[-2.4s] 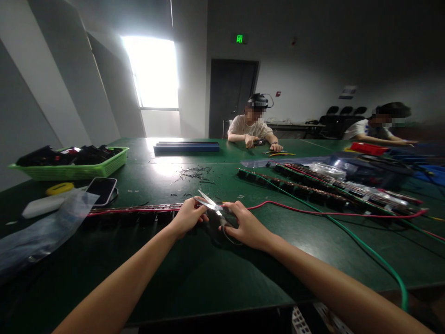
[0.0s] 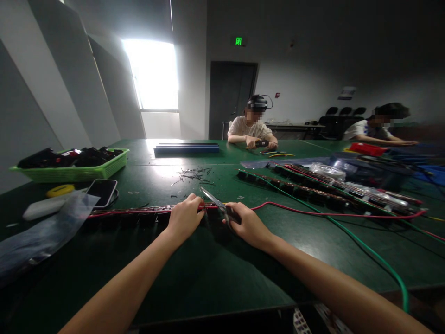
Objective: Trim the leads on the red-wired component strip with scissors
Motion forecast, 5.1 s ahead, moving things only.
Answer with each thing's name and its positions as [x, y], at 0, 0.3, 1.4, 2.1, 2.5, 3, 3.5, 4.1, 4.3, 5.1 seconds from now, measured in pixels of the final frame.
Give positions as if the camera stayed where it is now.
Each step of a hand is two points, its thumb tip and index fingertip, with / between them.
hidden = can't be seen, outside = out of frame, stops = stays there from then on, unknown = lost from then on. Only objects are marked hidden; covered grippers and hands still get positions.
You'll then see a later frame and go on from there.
left hand: [204, 208]/[204, 206] [203, 207]/[204, 209] [203, 206]/[210, 207] [206, 203]/[208, 206] [207, 204]/[208, 206] [212, 206]/[214, 208] stops

